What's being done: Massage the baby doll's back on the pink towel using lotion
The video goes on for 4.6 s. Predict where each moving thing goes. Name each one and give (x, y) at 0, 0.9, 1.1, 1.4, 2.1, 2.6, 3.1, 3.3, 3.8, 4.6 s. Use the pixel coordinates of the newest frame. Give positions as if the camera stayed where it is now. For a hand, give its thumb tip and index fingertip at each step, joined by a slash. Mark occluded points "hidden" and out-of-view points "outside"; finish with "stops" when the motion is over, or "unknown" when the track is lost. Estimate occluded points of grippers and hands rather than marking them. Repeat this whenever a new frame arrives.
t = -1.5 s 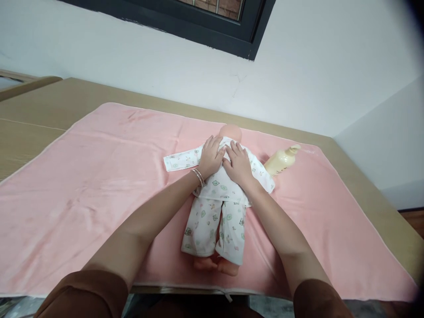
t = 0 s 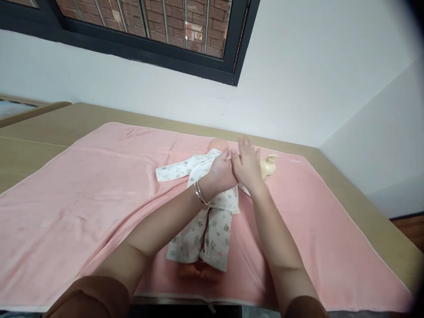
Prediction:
left hand: (229, 146)/(249, 154) (196, 135)/(211, 133) (206, 144)/(212, 147) (211, 158)/(212, 156) (205, 154)/(212, 159) (208, 156)/(213, 160) (207, 158)/(211, 158) (208, 159)/(212, 158) stops
right hand: (234, 151)/(236, 140) (204, 173)/(204, 152) (217, 163)/(217, 155) (217, 164)/(219, 155) (212, 168)/(214, 157) (215, 166)/(215, 157) (209, 173)/(206, 166) (217, 166)/(217, 159) (215, 165)/(221, 156) (217, 164)/(220, 157)

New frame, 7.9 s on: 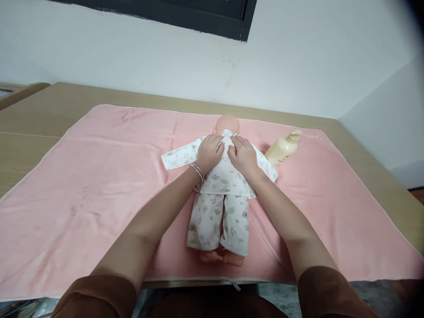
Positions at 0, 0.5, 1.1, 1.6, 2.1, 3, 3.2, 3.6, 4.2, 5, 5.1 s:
right hand: (231, 147)/(230, 138) (231, 147)/(229, 136) (232, 147)/(229, 136) (232, 147)/(233, 146) (232, 147)/(233, 140) (231, 147)/(231, 136) stops

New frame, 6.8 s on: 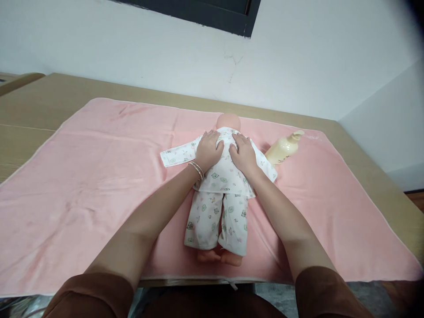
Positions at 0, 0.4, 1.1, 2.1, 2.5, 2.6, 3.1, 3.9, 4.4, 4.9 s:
right hand: (232, 145)/(231, 135) (232, 145)/(231, 134) (232, 145)/(230, 136) (232, 145)/(230, 137) (233, 146)/(231, 134) (233, 146)/(231, 133) (234, 145)/(231, 136) (234, 144)/(234, 130) (224, 148)/(223, 135) (226, 147)/(225, 134)

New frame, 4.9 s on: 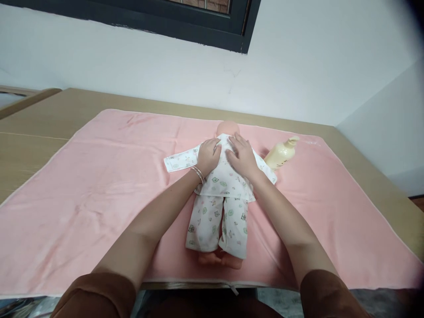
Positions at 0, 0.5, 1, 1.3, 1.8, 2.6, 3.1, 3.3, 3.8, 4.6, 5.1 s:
left hand: (219, 145)/(222, 141) (222, 148)/(224, 141) (279, 137)/(287, 144) (270, 130)/(282, 137) (242, 145)/(259, 147) (215, 145)/(240, 146) (218, 161)/(240, 162) (224, 165)/(247, 160) (235, 140)/(242, 123) (206, 119)/(216, 120) (212, 137)/(219, 140)
right hand: (226, 153)/(225, 141) (254, 139)/(253, 123) (293, 149)/(286, 140) (294, 146)/(285, 152) (253, 149)/(250, 134) (209, 200)/(209, 156) (210, 211)/(209, 171) (221, 195)/(221, 159) (233, 160)/(242, 130) (223, 147)/(225, 131) (222, 152)/(224, 142)

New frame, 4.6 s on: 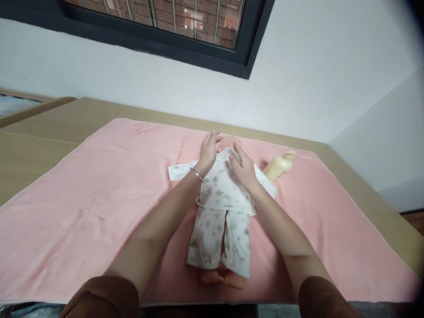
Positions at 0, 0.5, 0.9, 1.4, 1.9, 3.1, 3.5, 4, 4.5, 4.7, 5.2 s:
left hand: (214, 132)/(223, 133) (218, 147)/(225, 151) (218, 149)/(224, 153) (222, 152)/(227, 157) (230, 160)/(228, 156) stops
right hand: (229, 157)/(231, 143) (227, 162)/(229, 153) (227, 170)/(231, 158) (230, 170)/(233, 161) (235, 161)/(236, 161) (233, 161)/(236, 155) (234, 162)/(235, 157) (236, 160)/(233, 155) stops

